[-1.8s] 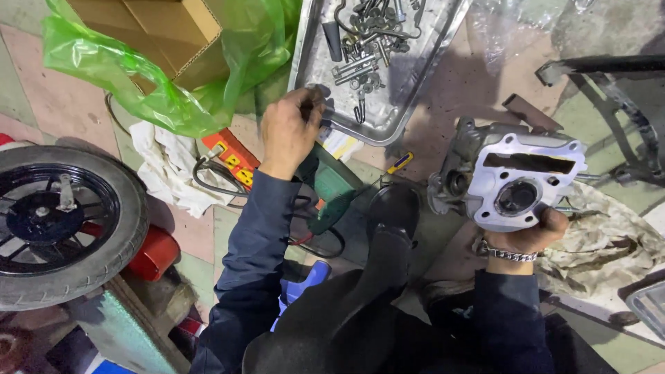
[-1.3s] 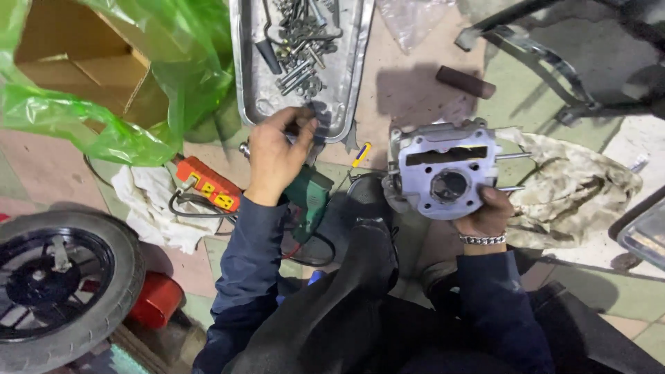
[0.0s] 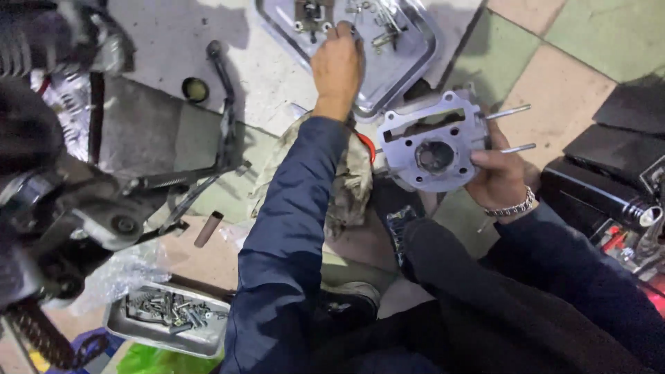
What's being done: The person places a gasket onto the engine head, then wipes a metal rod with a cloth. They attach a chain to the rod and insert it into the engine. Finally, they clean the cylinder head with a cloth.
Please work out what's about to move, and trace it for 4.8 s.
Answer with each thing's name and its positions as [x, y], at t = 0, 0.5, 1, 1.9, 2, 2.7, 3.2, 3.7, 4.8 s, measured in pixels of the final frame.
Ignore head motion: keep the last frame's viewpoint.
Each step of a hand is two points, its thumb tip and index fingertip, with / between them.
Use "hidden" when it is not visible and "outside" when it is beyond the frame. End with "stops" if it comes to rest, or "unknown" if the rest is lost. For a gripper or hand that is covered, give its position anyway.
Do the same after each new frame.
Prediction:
aluminium cylinder head: [433, 143] [412, 139] [387, 140] [359, 153] [358, 153] [352, 155] [352, 154] [349, 162] [372, 161]
left hand: [359, 41]/[346, 35] [337, 51]/[331, 38] [352, 206]/[349, 196] [332, 217]/[331, 210] [333, 219]/[329, 212] [335, 224]/[325, 214] [329, 228]/[317, 219] [329, 230]/[322, 222] [357, 214]/[352, 202]
right hand: [475, 157]/[467, 107] [455, 149]/[439, 93] [432, 154]/[417, 80] [399, 170]/[390, 95] [397, 169]/[392, 101] [392, 172]/[379, 97] [391, 173]/[383, 95] [384, 184]/[381, 102] [401, 164]/[399, 133]

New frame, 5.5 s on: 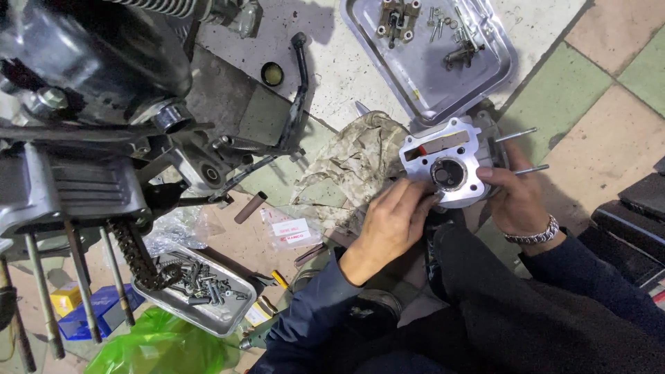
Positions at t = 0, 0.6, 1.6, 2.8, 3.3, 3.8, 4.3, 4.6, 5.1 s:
aluminium cylinder head: [450, 162] [468, 159] [486, 127] [443, 123] [460, 102] [431, 102] [392, 131] [389, 132] [382, 139]
metal rocker arm holder: [398, 20] [398, 20] [411, 23] [408, 32] stops
small metal dowel pin: hidden hidden hidden hidden hidden hidden [327, 200] [344, 214] [346, 199]
left hand: [436, 199]/[430, 185] [398, 68]/[387, 62] [390, 18]/[425, 32] [402, 102]/[428, 102] [417, 63]/[440, 65] [351, 157]/[363, 141] [331, 204]/[339, 180] [338, 210]/[331, 202] [342, 210]/[343, 197]
right hand: [478, 172]/[481, 129] [499, 166]/[498, 135] [526, 128]/[516, 96] [443, 176]/[504, 81] [450, 148]/[488, 70] [477, 125]/[439, 96] [438, 150]/[400, 128] [437, 152]/[397, 125] [434, 164]/[395, 132]

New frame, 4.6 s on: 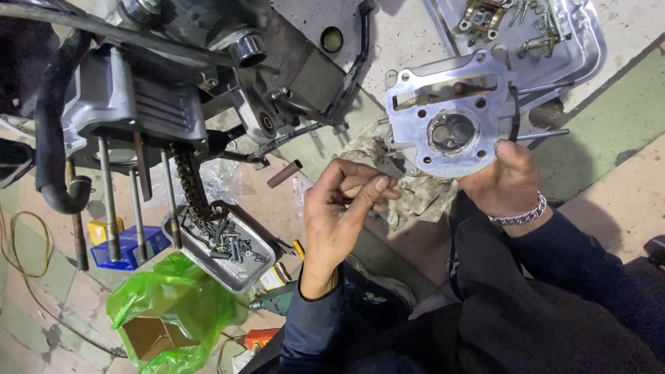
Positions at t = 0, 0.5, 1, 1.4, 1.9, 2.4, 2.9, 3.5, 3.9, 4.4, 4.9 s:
aluminium cylinder head: [450, 114] [444, 119] [438, 124] [434, 125] [441, 123] [445, 131] [437, 136] [452, 127] [471, 105] outside [251, 310]
small metal dowel pin: [393, 188] [401, 170] [416, 169] [412, 170] [423, 166] [432, 186] [426, 190] hidden hidden hidden hidden
left hand: [387, 182]/[380, 174] [394, 182]/[398, 168] [413, 182]/[419, 172] [414, 183]/[416, 175] [422, 179]/[425, 172] [440, 198]/[392, 117] [414, 200]/[378, 129] [421, 172]/[377, 105] [411, 249]/[332, 117] outside/[259, 372] [159, 354]/[168, 326]
right hand: [499, 143]/[461, 109] [496, 153]/[459, 114] [480, 169]/[469, 138] [467, 173]/[471, 150] [481, 161]/[476, 129] [487, 171]/[465, 130] [481, 177]/[475, 148] [493, 158]/[481, 112] [498, 176]/[501, 150] outside/[503, 210] [334, 282]/[329, 224]

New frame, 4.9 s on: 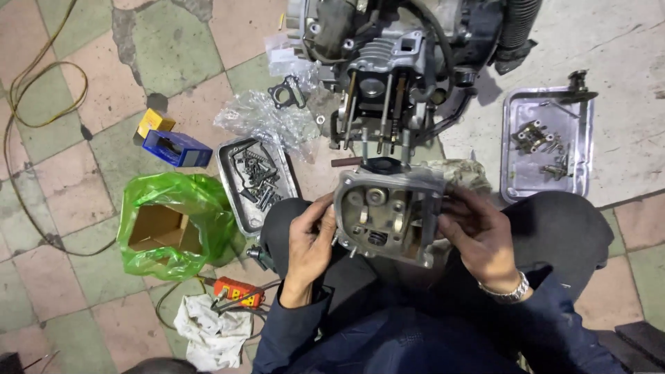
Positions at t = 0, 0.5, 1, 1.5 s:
aluminium cylinder head: [389, 213] [366, 196] [327, 217] [323, 206]
left hand: [333, 207]/[342, 195] [371, 233]/[310, 175] [349, 252]/[276, 186] [341, 233]/[273, 183]
right hand: [438, 223]/[450, 190] [400, 231]/[423, 169] [350, 270]/[367, 217] [414, 154]/[419, 119]

